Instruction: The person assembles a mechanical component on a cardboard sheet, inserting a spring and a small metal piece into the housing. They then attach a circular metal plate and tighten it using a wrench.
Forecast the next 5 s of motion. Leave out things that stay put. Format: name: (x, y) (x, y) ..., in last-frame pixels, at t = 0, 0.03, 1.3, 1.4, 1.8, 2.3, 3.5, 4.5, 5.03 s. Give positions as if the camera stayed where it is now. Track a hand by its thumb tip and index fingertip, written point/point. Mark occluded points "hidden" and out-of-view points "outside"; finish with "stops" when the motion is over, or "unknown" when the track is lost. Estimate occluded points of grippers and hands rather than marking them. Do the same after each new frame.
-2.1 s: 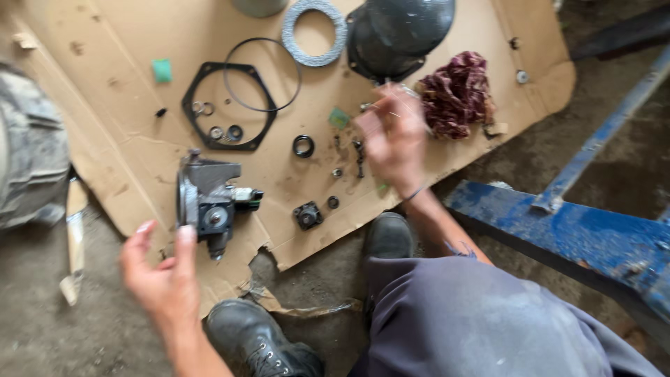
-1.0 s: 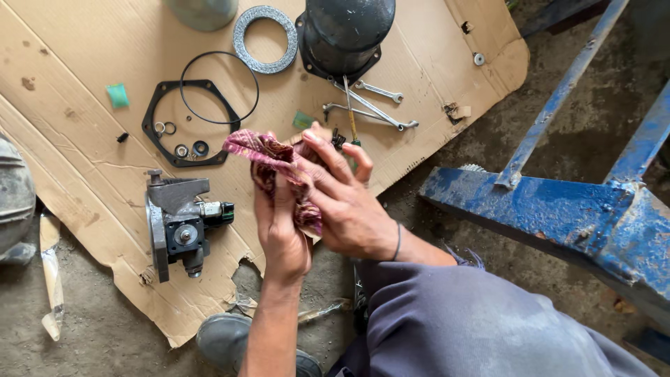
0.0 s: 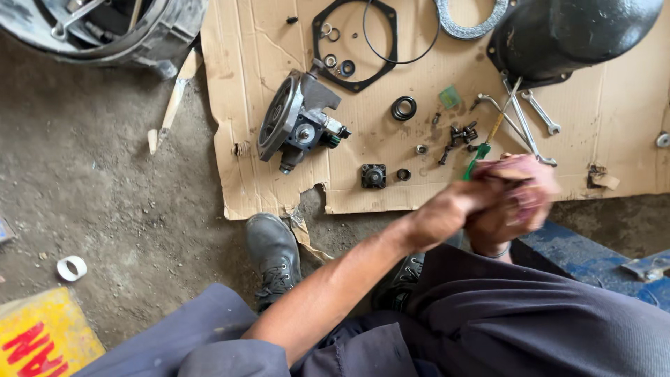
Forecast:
maroon patterned rag: (513, 186) (524, 185) (510, 212) (550, 207) (545, 209) (587, 137) stops
grey metal valve housing: (300, 118) (300, 118) (300, 118) (300, 118) (300, 118) (300, 118) (309, 106) (313, 103) (314, 100)
left hand: (490, 190)/(512, 184) (496, 195)/(515, 186) (522, 217)/(539, 207) (528, 235)/(546, 211) (514, 220)/(525, 187) (478, 158)/(480, 157) (306, 155)/(280, 94) (296, 139)/(280, 117) (312, 118)/(287, 102)
right hand: (506, 184)/(524, 162) (529, 177)/(546, 155) (522, 202)/(512, 191) (586, 195)/(561, 185) (533, 191)/(544, 174) (607, 129)/(615, 136) (463, 121)/(467, 109) (484, 148)/(505, 138) (482, 147)/(502, 138)

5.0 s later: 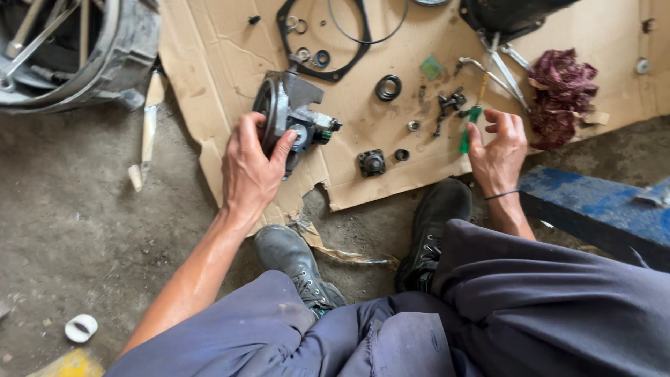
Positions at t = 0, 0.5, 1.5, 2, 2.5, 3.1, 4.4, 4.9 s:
maroon patterned rag: (560, 96) (560, 96) outside (579, 95) stops
grey metal valve housing: (290, 117) (293, 121) (286, 131) (281, 133) (294, 141) (302, 141) (307, 136) (308, 135)
small black ring seal: (402, 155) (402, 155) (402, 155) (408, 160) (432, 143) (325, 146) (313, 146) (314, 148)
left hand: (292, 136)/(263, 126) (288, 127)/(263, 127) (276, 140)/(256, 144) (268, 142)/(250, 147) (274, 152)/(267, 165) (282, 156)/(274, 163) (281, 164)/(283, 155) (281, 165)/(285, 154)
right hand: (469, 127)/(486, 115) (503, 129)/(522, 118) outside (402, 173)/(407, 147) (416, 153)/(423, 133) (307, 168)/(286, 145) (298, 165)/(272, 130) (300, 168)/(273, 131)

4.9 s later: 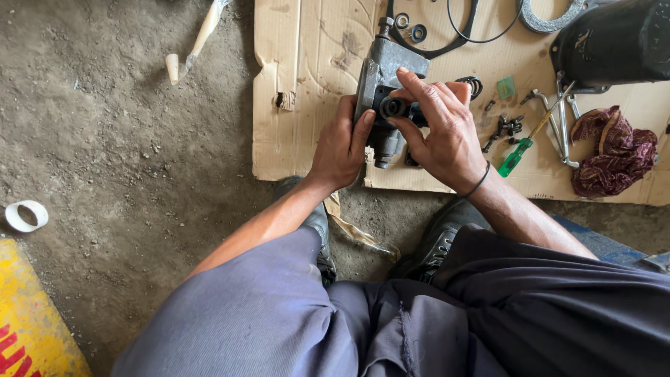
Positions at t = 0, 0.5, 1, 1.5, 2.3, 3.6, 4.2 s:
small metal bushing: hidden hidden (465, 129) (403, 107) (387, 108) hidden hidden
square metal cap with four holes: (411, 158) (411, 158) (411, 158) (411, 158) (411, 158) (426, 108) (419, 111)
right hand: (393, 122)/(402, 69) (440, 128)/(471, 83) (465, 134)/(475, 122) (406, 121)/(426, 66) (456, 121)/(485, 85) (416, 129)/(436, 90) (408, 133)/(424, 100)

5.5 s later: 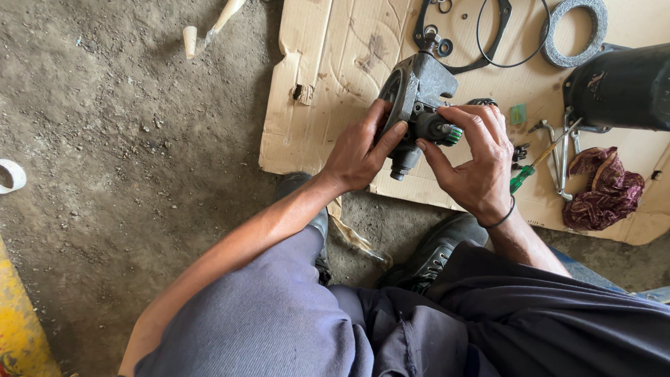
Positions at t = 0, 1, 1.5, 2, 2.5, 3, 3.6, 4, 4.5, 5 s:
square metal cap with four holes: (429, 125) (434, 123) (418, 118) (414, 113) (413, 114) (415, 117) stops
small dark bolt: hidden hidden hidden hidden (512, 144) (487, 133) (440, 112) stops
left hand: (403, 125)/(396, 117) (399, 125)/(394, 111) (390, 119)/(384, 109) (392, 111)/(387, 105) (392, 112)/(385, 108) (390, 115)/(385, 109) stops
right hand: (422, 143)/(442, 111) (421, 144)/(442, 111) (532, 134)/(545, 126) (503, 162)/(510, 158) (506, 134)/(511, 130) (515, 126)/(520, 120) (445, 118)/(451, 116) (443, 123)/(447, 117) (443, 123)/(443, 106) (441, 122)/(442, 110)

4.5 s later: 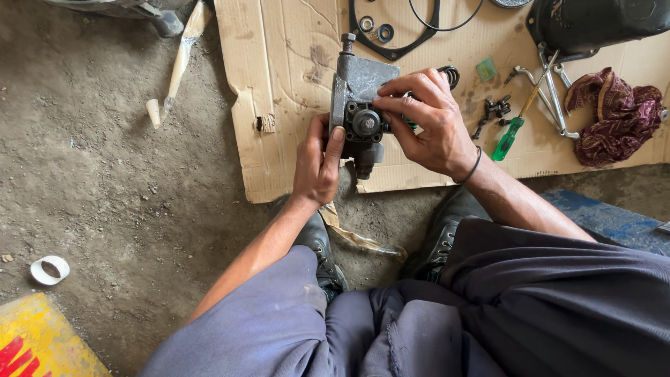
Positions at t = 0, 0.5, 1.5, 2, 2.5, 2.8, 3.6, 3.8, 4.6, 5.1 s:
right hand: (389, 117)/(377, 104) (388, 116)/(380, 106) (392, 119)/(382, 101) (389, 120)/(385, 104) (390, 122)/(382, 102) (389, 121)/(387, 104) (393, 119)/(386, 106) (390, 120)/(390, 105) (393, 120)/(388, 108) (390, 119)/(393, 106)

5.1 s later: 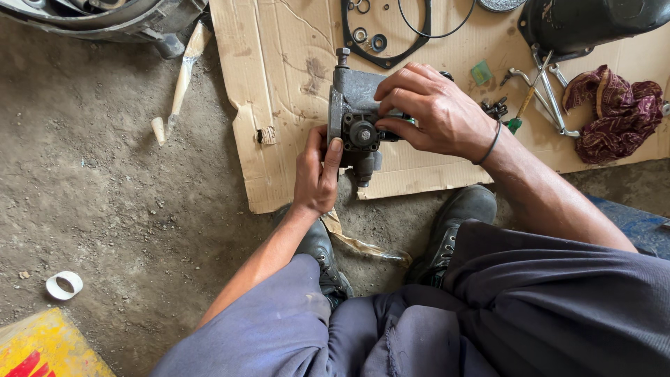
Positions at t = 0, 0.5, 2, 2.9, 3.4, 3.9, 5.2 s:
small dark bolt: hidden hidden (506, 100) (420, 120) hidden hidden hidden
right hand: (382, 126)/(383, 113) (383, 124)/(381, 116) (508, 96)/(510, 90) (424, 120)/(430, 116) (360, 153)/(333, 134) (369, 146)/(324, 140) (411, 133)/(427, 97)

